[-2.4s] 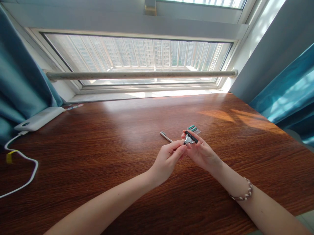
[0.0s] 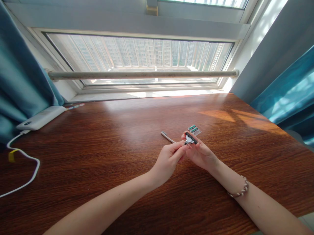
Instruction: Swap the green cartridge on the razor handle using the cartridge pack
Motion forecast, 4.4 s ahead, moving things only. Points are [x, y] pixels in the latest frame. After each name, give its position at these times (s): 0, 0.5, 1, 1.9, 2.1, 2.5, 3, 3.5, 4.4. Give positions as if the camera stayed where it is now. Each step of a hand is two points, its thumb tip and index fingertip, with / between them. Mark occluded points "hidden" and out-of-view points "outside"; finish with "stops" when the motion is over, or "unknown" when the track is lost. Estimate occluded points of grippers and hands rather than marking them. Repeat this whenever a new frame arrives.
black and silver razor handle: [185, 144] [185, 145] [185, 145] [184, 144] [184, 144] [171, 140] [161, 136] [175, 140] [178, 143]
green razor cartridge: [191, 137] [192, 139] [192, 139] [191, 138] [190, 138] [178, 126] [161, 119] [182, 135] [187, 139]
left hand: [188, 146]/[185, 159] [188, 147]/[184, 160] [187, 148]/[185, 160] [187, 147]/[185, 159] [188, 147]/[186, 158] [176, 133]/[181, 136] [159, 125]/[166, 130] [176, 143]/[177, 149] [181, 146]/[176, 151]
right hand: [197, 144]/[187, 133] [196, 146]/[187, 133] [196, 146]/[187, 134] [196, 144]/[187, 133] [196, 144]/[187, 133] [197, 135]/[187, 131] [195, 135]/[200, 151] [184, 150]/[187, 133] [186, 145]/[187, 137]

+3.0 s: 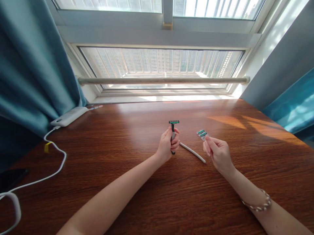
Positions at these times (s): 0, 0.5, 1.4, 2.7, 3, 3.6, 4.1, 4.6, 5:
black and silver razor handle: [173, 138] [186, 142] [189, 145] [190, 154] [192, 152] [192, 152] [190, 151] [187, 155] [187, 156]
green razor cartridge: [174, 122] [193, 138] [198, 142] [197, 139] [204, 144] [203, 143] [202, 143] [193, 136] [193, 137]
left hand: [172, 127]/[178, 132] [188, 145]/[188, 151] [192, 148]/[187, 152] [194, 148]/[196, 151] [198, 153]/[199, 156] [198, 155]/[200, 153] [197, 152]/[200, 152] [189, 141]/[195, 152] [189, 142]/[196, 151]
right hand: [206, 139]/[211, 154] [195, 151]/[198, 136] [198, 147]/[198, 140] [195, 150]/[195, 137] [203, 150]/[196, 137] [207, 150]/[196, 138] [200, 151]/[197, 138] [196, 147]/[195, 137] [197, 145]/[196, 138]

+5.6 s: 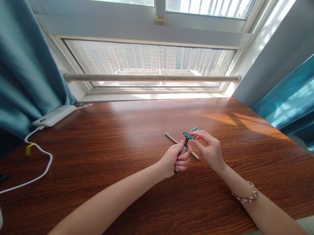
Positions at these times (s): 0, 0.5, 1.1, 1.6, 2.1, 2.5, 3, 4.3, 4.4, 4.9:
black and silver razor handle: [181, 155] [184, 157] [184, 158] [184, 158] [183, 153] [182, 150] [181, 148] [171, 144] stops
green razor cartridge: [189, 136] [194, 140] [194, 141] [194, 141] [192, 137] [187, 133] [187, 135] [183, 127] [183, 127] [181, 137]
left hand: [184, 140]/[191, 151] [188, 144]/[193, 154] [188, 145]/[193, 155] [188, 145]/[193, 156] [188, 144]/[189, 149] [183, 140]/[188, 147] [183, 141]/[184, 151] [169, 130]/[174, 140] [169, 130]/[173, 140] [177, 134]/[176, 138]
right hand: [193, 140]/[191, 135] [193, 143]/[192, 139] [194, 144]/[192, 140] [194, 144]/[192, 140] [192, 142]/[196, 127] [191, 144]/[197, 127] [197, 136]/[198, 128] [181, 130]/[185, 125] [181, 129]/[184, 124] [183, 143]/[187, 125]

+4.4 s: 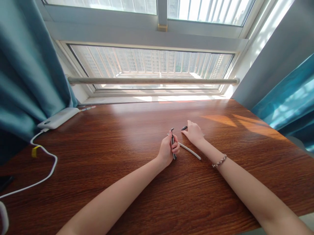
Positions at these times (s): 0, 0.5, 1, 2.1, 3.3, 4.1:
black and silver razor handle: [173, 144] [174, 143] [178, 145] [179, 145] [185, 143] [184, 144]
green razor cartridge: [184, 128] [184, 137] [185, 140] [192, 132] [191, 133] [189, 135]
left hand: [172, 131]/[176, 141] [180, 135]/[179, 139] [185, 139]/[183, 141] [184, 138]/[189, 142] [191, 146]/[190, 152] [190, 145]/[191, 151]
right hand: [182, 131]/[185, 125] [185, 144]/[190, 126] [187, 148]/[196, 127] [196, 136]/[198, 124] [197, 136]/[191, 129] [192, 136]/[187, 133]

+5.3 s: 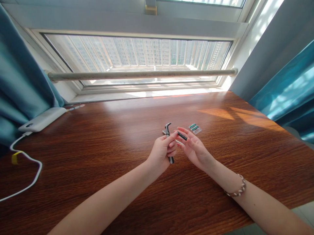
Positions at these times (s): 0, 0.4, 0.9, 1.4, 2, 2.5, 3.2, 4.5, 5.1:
black and silver razor handle: [169, 143] [169, 144] [168, 144] [181, 137] [182, 139] [183, 140] stops
green razor cartridge: [182, 136] [182, 137] [181, 139] [188, 130] [190, 132] [190, 132] [189, 132] [191, 133] [191, 134]
left hand: [178, 132]/[174, 141] [178, 133]/[174, 141] [177, 134]/[174, 142] [183, 137]/[183, 149] [185, 142]/[185, 152] [186, 143]/[184, 153] stops
right hand: [188, 138]/[182, 129] [187, 140]/[182, 129] [185, 141]/[182, 129] [196, 132]/[187, 124] [196, 136]/[188, 124] [195, 136]/[188, 124] [195, 137]/[187, 124] stops

